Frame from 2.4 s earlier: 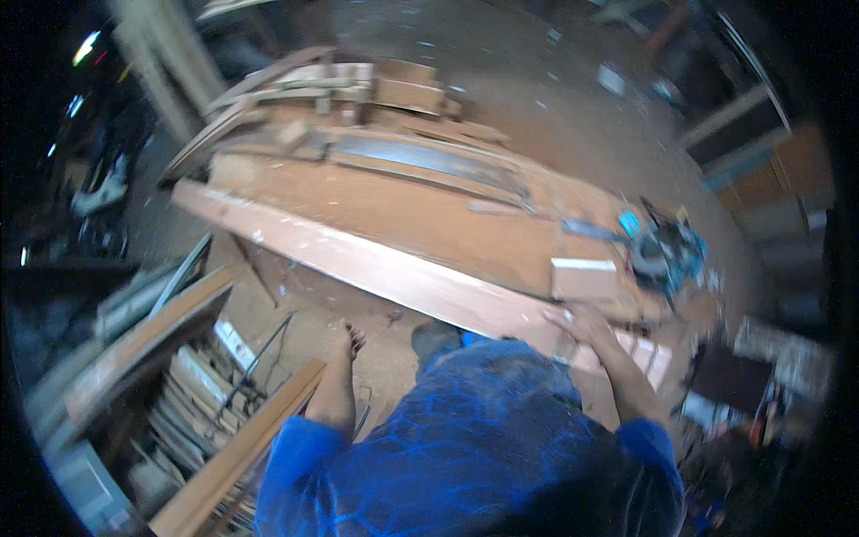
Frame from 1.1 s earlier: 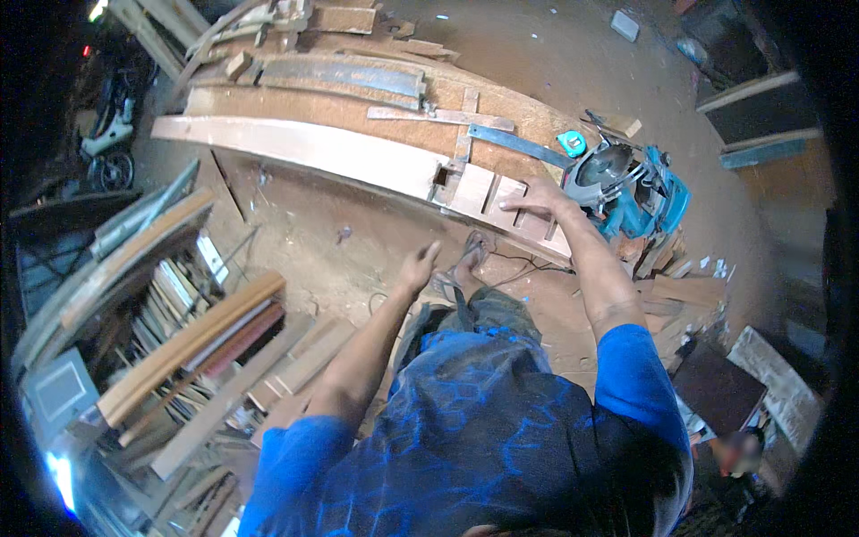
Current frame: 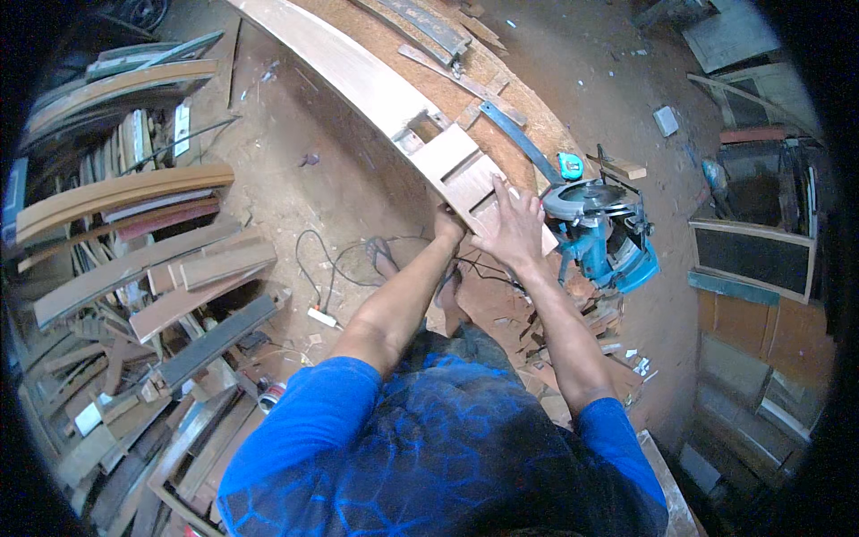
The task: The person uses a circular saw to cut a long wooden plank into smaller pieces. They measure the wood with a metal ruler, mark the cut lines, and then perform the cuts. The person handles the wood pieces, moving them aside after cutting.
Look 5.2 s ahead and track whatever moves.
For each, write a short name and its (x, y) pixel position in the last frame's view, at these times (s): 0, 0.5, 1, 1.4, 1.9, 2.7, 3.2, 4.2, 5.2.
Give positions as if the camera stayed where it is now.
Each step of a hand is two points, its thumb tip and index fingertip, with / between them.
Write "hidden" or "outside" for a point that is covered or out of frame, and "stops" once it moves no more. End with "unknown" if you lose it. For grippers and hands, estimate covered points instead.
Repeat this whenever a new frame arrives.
long pale wooden plank with notched end: (376, 91) (371, 88) (373, 86) (359, 73) (365, 85) stops
teal circular saw: (588, 222) (588, 222) (593, 212) (601, 215) (591, 281) (560, 317) (534, 299) (513, 270) (465, 206)
left hand: (465, 203)/(459, 192) (450, 214)/(452, 214) (469, 210)/(428, 206) (455, 205)/(440, 201) outside (509, 283)/(493, 270) (505, 265)/(491, 269) (477, 235)/(461, 234) (435, 183)/(424, 190)
right hand: (478, 243)/(500, 178) (475, 241)/(499, 182) (537, 245)/(536, 238) (559, 236)/(567, 233) (619, 309)/(615, 298) (566, 352)/(573, 330) (541, 338)/(547, 314) (512, 303)/(520, 283) (454, 226)/(463, 210)

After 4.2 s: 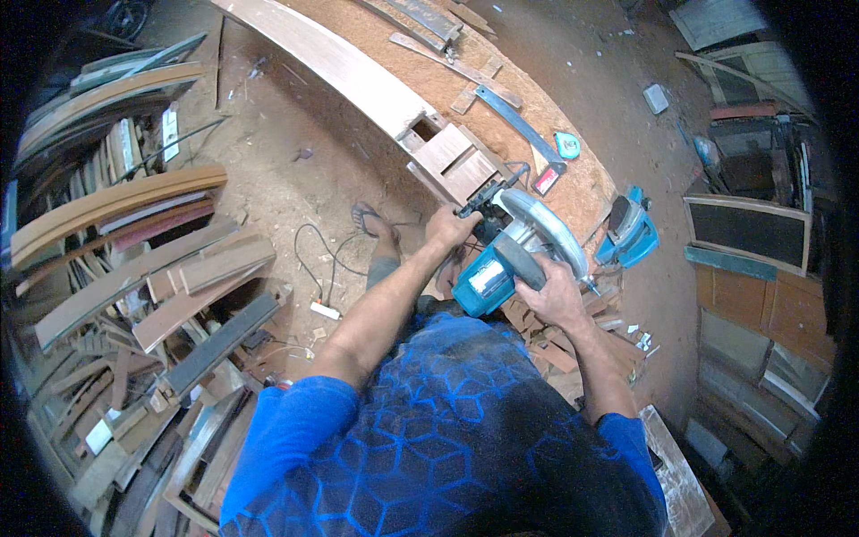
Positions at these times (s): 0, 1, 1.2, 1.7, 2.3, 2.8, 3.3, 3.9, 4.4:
long pale wooden plank with notched end: (365, 83) (365, 83) (365, 83) (365, 83) (365, 83) (365, 83) (358, 80) (343, 71) (351, 92)
teal circular saw: (517, 248) (452, 178) (439, 163) (433, 155) (404, 133) (356, 87) (375, 110) (377, 111) (350, 93)
left hand: (478, 217)/(462, 217) (433, 168)/(421, 176) (426, 157)/(416, 168) (424, 153)/(413, 163) (401, 135)/(393, 148) (359, 104)/(356, 114) (361, 101)/(356, 113) (357, 103)/(351, 116) (364, 109)/(354, 118)
right hand: (520, 281)/(526, 261) (458, 208)/(465, 192) (449, 198)/(459, 181) (449, 190)/(460, 176) (411, 164)/(425, 148) (346, 113)/(365, 104) (493, 175)/(489, 162) (479, 167)/(482, 153) (357, 135)/(372, 113)

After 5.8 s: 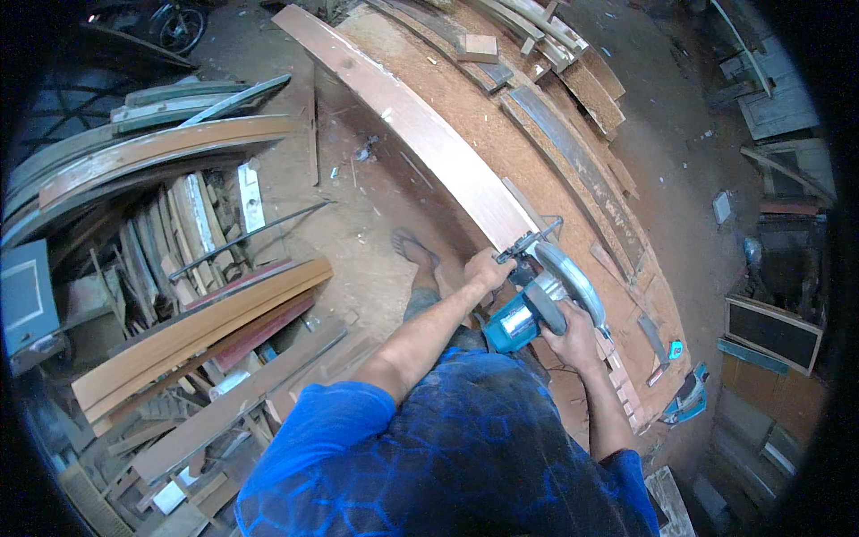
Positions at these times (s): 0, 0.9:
teal circular saw: (540, 293) (486, 223)
left hand: (514, 263)/(499, 264) (463, 203)/(450, 205)
right hand: (546, 327)/(549, 305) (487, 251)/(492, 232)

